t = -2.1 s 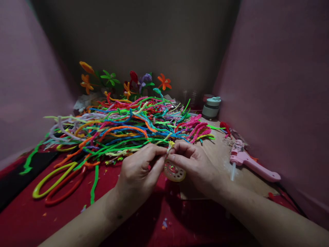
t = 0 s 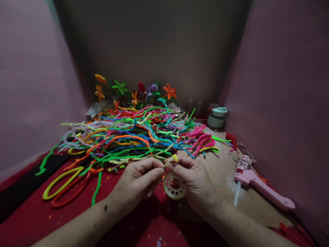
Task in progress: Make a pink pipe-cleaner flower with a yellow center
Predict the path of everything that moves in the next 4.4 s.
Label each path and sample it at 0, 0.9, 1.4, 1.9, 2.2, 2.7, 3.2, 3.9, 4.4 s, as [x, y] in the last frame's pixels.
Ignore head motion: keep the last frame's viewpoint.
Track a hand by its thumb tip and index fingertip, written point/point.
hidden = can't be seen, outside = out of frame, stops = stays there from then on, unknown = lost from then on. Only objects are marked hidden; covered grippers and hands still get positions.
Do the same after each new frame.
green wire stem with yellow stamens: [169, 162] [167, 164] [170, 163] [170, 165] [169, 165] [168, 166] [168, 164] [165, 162] [167, 169]
tape roll with white perforated core: [175, 185] [177, 185] [179, 185] [180, 186] [176, 184] [177, 183] [182, 184] [183, 181] [182, 181]
left hand: [166, 170]/[165, 176] [166, 168]/[165, 180] [167, 169]/[167, 181] [171, 178]/[167, 179] [169, 172]/[166, 179] [166, 169]/[164, 184] [164, 166]/[167, 181] [163, 165]/[165, 174] [166, 170]/[169, 181]
right hand: [169, 165]/[169, 167] [168, 167]/[170, 173] [168, 168]/[168, 171] [168, 168]/[170, 175] [169, 168]/[165, 168] [168, 169]/[168, 172] [169, 172]/[168, 170] [171, 165]/[175, 172] [171, 167]/[168, 171]

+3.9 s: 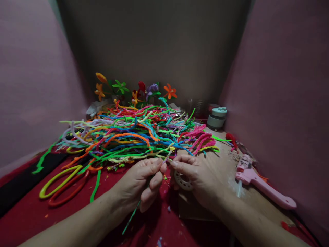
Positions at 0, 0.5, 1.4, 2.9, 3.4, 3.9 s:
green wire stem with yellow stamens: [166, 160] [168, 166] [168, 164] [158, 174] [172, 158] [176, 155]
scissors with red and yellow handles: [71, 180] [71, 180] [71, 180] hidden [136, 194] [145, 188]
left hand: [164, 163]/[166, 172] [166, 167]/[169, 178] [168, 163]/[169, 171] unknown
right hand: [172, 162]/[176, 170] [172, 164]/[168, 168] [178, 165]/[179, 175] [177, 165]/[174, 169] [178, 163]/[173, 162] [179, 166]/[179, 167]

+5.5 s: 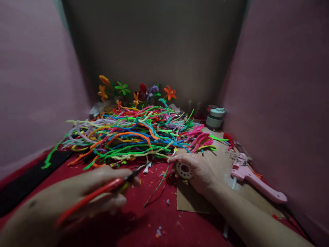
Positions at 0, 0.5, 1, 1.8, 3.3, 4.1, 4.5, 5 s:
green wire stem with yellow stamens: [166, 172] [166, 172] [167, 171] [174, 170] [165, 162] [161, 162] [163, 156] [155, 155]
tape roll with white perforated core: [185, 169] [184, 171] [186, 170] [187, 172] [186, 180] [187, 170] [185, 173] [183, 172]
scissors with red and yellow handles: hidden hidden [84, 177] [71, 183] stops
right hand: [178, 159]/[172, 162] [178, 158]/[174, 165] [179, 158]/[173, 162] [182, 161]/[175, 164] [171, 176]/[160, 187] [178, 160]/[173, 167] [176, 163]/[170, 167] [177, 160]/[173, 172]

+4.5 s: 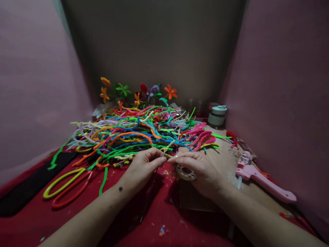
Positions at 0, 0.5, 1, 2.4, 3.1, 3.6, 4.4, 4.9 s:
green wire stem with yellow stamens: [164, 155] [156, 153] [152, 159] [157, 158] [153, 157] [155, 164] [167, 153] [169, 157]
tape roll with white perforated core: [186, 172] [185, 171] [182, 170] [185, 173] [185, 180] stops
left hand: [168, 158]/[167, 162] [172, 158]/[167, 160] [170, 160]/[167, 164] [171, 160]/[164, 170] [165, 162]/[165, 159] [165, 155]/[171, 158] [167, 147]/[173, 149] [173, 149]/[176, 152]
right hand: [177, 161]/[172, 166] [178, 158]/[174, 171] [180, 157]/[167, 162] [176, 176]/[171, 148] [178, 160]/[176, 151] [218, 125]/[208, 124] [164, 161]/[170, 166] [166, 166]/[167, 170]

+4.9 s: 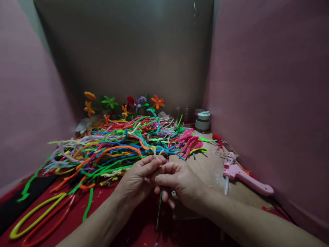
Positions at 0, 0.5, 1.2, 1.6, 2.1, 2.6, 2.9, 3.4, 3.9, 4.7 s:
green wire stem with yellow stamens: [157, 169] [149, 152] [153, 163] [155, 159] [155, 162] [153, 161] [153, 162] [155, 164] [152, 162] [143, 160]
pink pipe-cleaner petal: hidden hidden [189, 141] [188, 140] [187, 137] [170, 152] [169, 159] [169, 165] [169, 159] [163, 147]
pink hot glue gun: [239, 174] [239, 174] [239, 174] [239, 174] [239, 174] [239, 174] [239, 174] [239, 174] [233, 169] [237, 153]
left hand: [160, 160]/[164, 162] [151, 139]/[152, 144] [159, 153]/[163, 158] [159, 154]/[163, 159] [159, 154]/[163, 156] [167, 162]/[167, 163] [169, 165]/[169, 168] [169, 168]/[169, 171] [168, 166]/[164, 168] [159, 156]/[158, 157]
right hand: [154, 179]/[156, 183] [165, 157]/[164, 162] [198, 140]/[192, 139] unknown

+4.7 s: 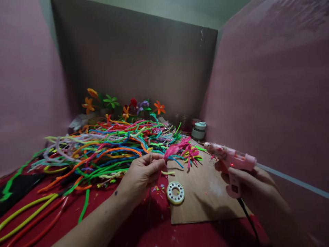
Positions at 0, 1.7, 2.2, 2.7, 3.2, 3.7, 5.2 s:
green wire stem with yellow stamens: [150, 163] [136, 151] [136, 150] [135, 150] [135, 149] [138, 150] [160, 162]
pink pipe-cleaner petal: [169, 152] [151, 143] [152, 143] [150, 143] [149, 147] [153, 148] [178, 158]
pink hot glue gun: [234, 163] [171, 156] [173, 158] [176, 158] [204, 174] [219, 175] [218, 185]
left hand: [165, 161]/[163, 162] [150, 149]/[148, 151] [151, 150]/[148, 151] [150, 149]/[147, 150] [151, 149]/[148, 149] [154, 152]/[151, 151] [164, 159]/[168, 163]
right hand: [230, 169]/[224, 164] [169, 164]/[164, 154] [172, 165]/[166, 153] [173, 165]/[166, 150] [203, 178]/[206, 169] [215, 175]/[220, 172] [181, 158]/[183, 157]

